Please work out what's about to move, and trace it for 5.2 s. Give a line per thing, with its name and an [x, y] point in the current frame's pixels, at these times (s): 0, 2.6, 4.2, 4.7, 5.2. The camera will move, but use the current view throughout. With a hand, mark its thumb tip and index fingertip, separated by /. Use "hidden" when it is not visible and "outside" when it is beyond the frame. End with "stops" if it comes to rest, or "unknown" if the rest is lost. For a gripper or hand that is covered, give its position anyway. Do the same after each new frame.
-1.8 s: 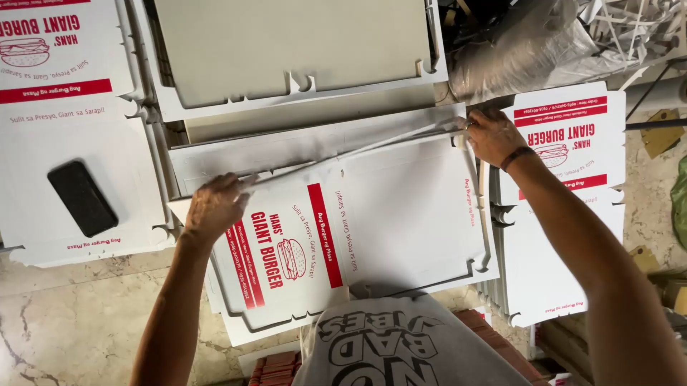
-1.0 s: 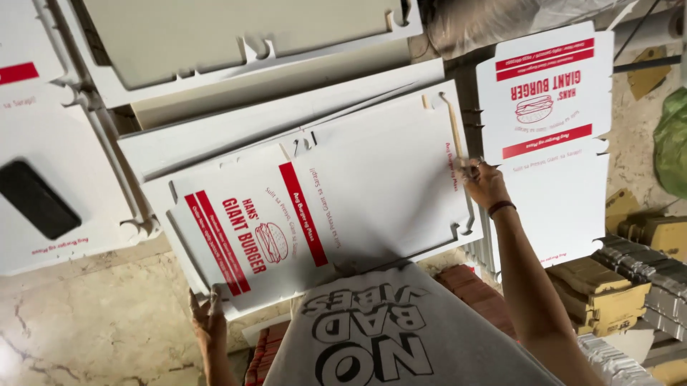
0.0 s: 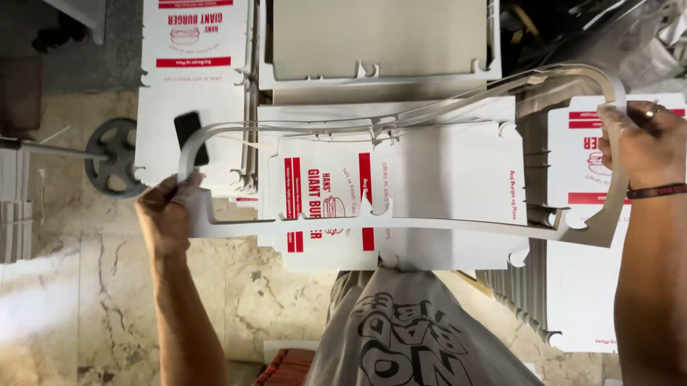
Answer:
white cardboard cut-out waste frames: [403, 172] [380, 24] [379, 22] [384, 25] [376, 33]
left hand: [199, 176]/[198, 182] [263, 57]/[259, 68] outside outside unknown
right hand: [602, 104]/[608, 112] [508, 26]/[517, 25] outside outside unknown

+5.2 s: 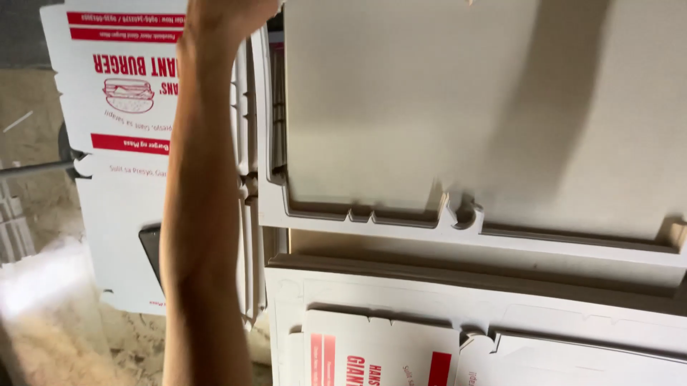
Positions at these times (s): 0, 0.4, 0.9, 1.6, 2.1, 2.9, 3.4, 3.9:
white cardboard cut-out waste frames: [463, 122] [448, 130] [467, 127] [486, 133] [481, 111] [484, 131] [473, 123] [476, 126]

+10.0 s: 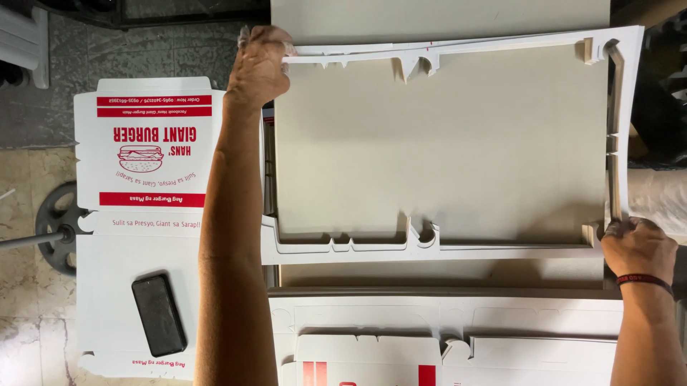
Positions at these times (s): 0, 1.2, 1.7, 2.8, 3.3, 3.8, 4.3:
white cardboard cut-out waste frames: [440, 148] [436, 150] [413, 151] [438, 143] [450, 147] [435, 158] [435, 158]
bunch of die-cut burger box blanks: [464, 365] [464, 365] [464, 365] [464, 365] [464, 365] [464, 365] outside
left hand: [280, 66]/[293, 56] [297, 58]/[306, 30] [288, 67]/[257, 21] [240, 102]/[248, 100] [251, 108]/[257, 99] [229, 213]/[209, 189] outside
right hand: [623, 226]/[625, 238] [598, 226]/[619, 221] [612, 229]/[622, 232] [629, 65]/[650, 60] unknown

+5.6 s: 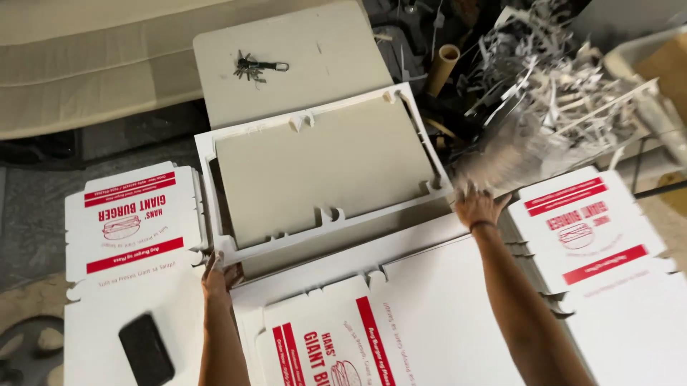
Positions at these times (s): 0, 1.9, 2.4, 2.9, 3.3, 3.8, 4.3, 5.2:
white cardboard cut-out waste frames: [324, 172] [319, 156] stops
bunch of die-cut burger box blanks: [403, 338] [423, 344] [386, 344] [428, 344] [641, 321] [581, 275] [589, 273] [584, 277]
stack of rectangular printed burger box sheets: [360, 261] [360, 261] [360, 261] [360, 261] [360, 261] [360, 261] [360, 261] [376, 300]
left hand: [222, 250]/[214, 250] outside/[297, 381] outside unknown
right hand: [461, 189]/[470, 182] [542, 327]/[534, 325] [548, 360]/[538, 322] outside outside outside outside [516, 342]/[517, 333]

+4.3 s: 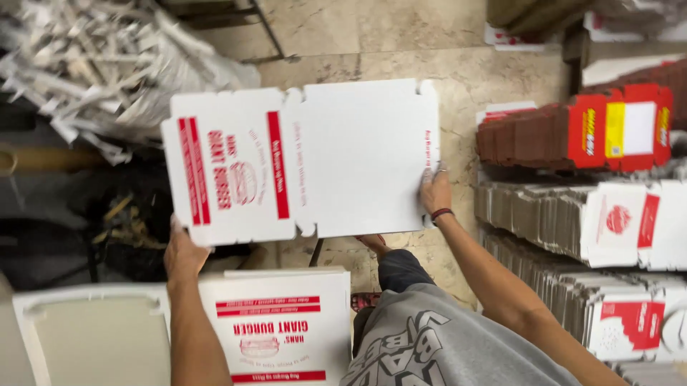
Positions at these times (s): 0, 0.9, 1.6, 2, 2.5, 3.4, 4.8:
stack of rectangular printed burger box sheets: [279, 354] [286, 344] [282, 368] [287, 341] [288, 334] [290, 334] [285, 350]
left hand: [211, 250]/[173, 218] outside outside outside outside outside outside
right hand: [427, 161]/[433, 167] [340, 277]/[337, 263] [316, 296]/[313, 268] [321, 284]/[326, 261] [327, 272]/[329, 250] [334, 257]/[332, 234] [326, 269]/[333, 248]

